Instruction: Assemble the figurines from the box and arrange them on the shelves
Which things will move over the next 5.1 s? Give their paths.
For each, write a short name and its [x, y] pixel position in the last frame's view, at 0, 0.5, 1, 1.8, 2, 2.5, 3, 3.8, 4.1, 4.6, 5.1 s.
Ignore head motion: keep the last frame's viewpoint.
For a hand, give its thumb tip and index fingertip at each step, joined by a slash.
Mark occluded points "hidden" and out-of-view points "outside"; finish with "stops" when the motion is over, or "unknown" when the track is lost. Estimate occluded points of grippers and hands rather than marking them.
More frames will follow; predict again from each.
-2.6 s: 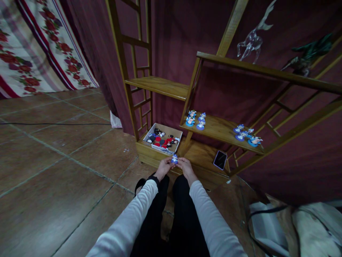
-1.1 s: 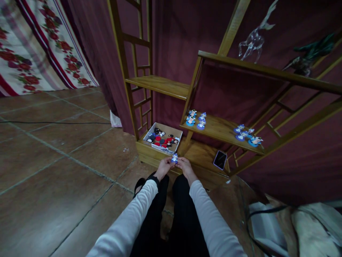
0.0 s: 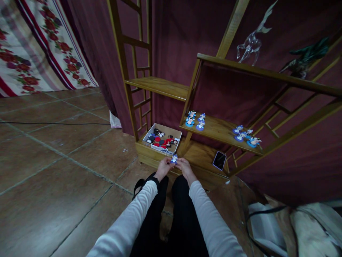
left hand: [175, 164]/[172, 161] [176, 163]/[175, 161] [175, 163]/[176, 161] [175, 164]/[171, 159] [176, 164]/[172, 160] [174, 167]/[173, 162] [177, 167]/[176, 161] [177, 165]/[176, 162] [180, 166]/[178, 163] stops

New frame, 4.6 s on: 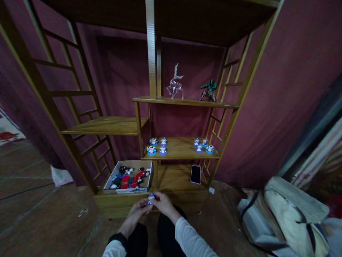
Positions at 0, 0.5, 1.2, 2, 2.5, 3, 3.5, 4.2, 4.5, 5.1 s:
purple and white duck figurine on a round base: [151, 199] [152, 198] [152, 198] [154, 199] [154, 198] [154, 200] [158, 194] [177, 141] stops
left hand: [153, 206]/[153, 203] [154, 206]/[152, 200] [153, 205]/[152, 199] [153, 207]/[153, 199] [154, 210]/[151, 203] [149, 211]/[151, 207] [144, 209]/[144, 203] [146, 207]/[146, 198] stops
right hand: [151, 201]/[150, 199] [153, 200]/[151, 198] [152, 199]/[151, 195] [153, 199]/[153, 195] [153, 203]/[153, 198] [152, 204]/[152, 199] [157, 196]/[156, 189] [175, 142]/[177, 140] [174, 144]/[173, 140] [173, 147]/[174, 139]

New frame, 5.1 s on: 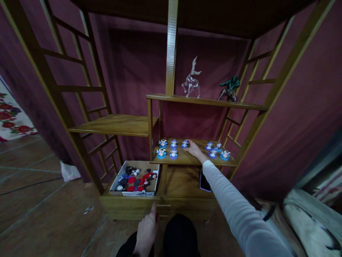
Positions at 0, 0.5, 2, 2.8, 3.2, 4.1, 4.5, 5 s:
left hand: [155, 216]/[155, 205] [155, 216]/[156, 205] [152, 216]/[154, 210] [150, 217]/[152, 215] [150, 217]/[152, 214] [144, 220]/[146, 220] [137, 200]/[141, 197] [113, 184]/[110, 182]
right hand: [184, 149]/[185, 141] [185, 150]/[185, 142] [186, 150]/[186, 142] [186, 150]/[187, 141] [185, 150]/[188, 140] [187, 148]/[190, 140] [162, 201]/[157, 203] [140, 180]/[136, 179]

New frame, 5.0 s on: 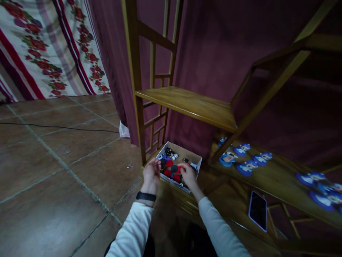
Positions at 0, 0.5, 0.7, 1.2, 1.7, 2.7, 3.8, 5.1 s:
round purple figurine base: hidden hidden hidden hidden [179, 155] [163, 158] [182, 167] [180, 170]
small white and purple duck figure: [175, 156] [175, 156] [175, 156] [175, 156] [175, 156] [174, 155] [188, 166] [186, 170]
left hand: [157, 162]/[155, 158] [152, 156]/[150, 153] [152, 157]/[150, 154] [161, 159]/[160, 156] [168, 160]/[168, 158] [160, 158]/[161, 156] [181, 165]/[182, 164] [180, 167]/[179, 169]
right hand: [182, 169]/[177, 166] [167, 163]/[167, 158] [166, 165]/[169, 159] [172, 168]/[171, 165] [180, 157]/[181, 157] [173, 157]/[175, 153] [185, 168]/[185, 163] [184, 172]/[182, 167]

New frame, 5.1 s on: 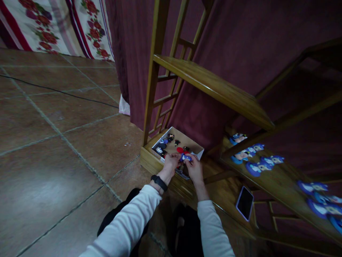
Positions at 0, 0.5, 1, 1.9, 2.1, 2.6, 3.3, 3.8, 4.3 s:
round purple figurine base: [183, 158] [184, 156] [183, 157] [185, 184] [186, 198] [188, 213] [187, 210] [187, 212] [192, 204]
small white and purple duck figure: [188, 158] [189, 158] [187, 158] [187, 177] [189, 192] [192, 206] [190, 204] [190, 205] [188, 201]
left hand: [184, 155]/[182, 156] [184, 154]/[185, 158] [184, 157]/[184, 159] [185, 180]/[183, 176] [185, 196]/[181, 190] [188, 205]/[184, 202] [188, 204]/[182, 203] [187, 202]/[182, 202] [189, 205]/[184, 197]
right hand: [186, 160]/[185, 155] [187, 158]/[187, 154] [186, 159]/[185, 153] [189, 184]/[187, 179] [188, 200]/[186, 194] [193, 213]/[190, 205] [192, 210]/[190, 201] [195, 210]/[189, 201] [191, 213]/[190, 195]

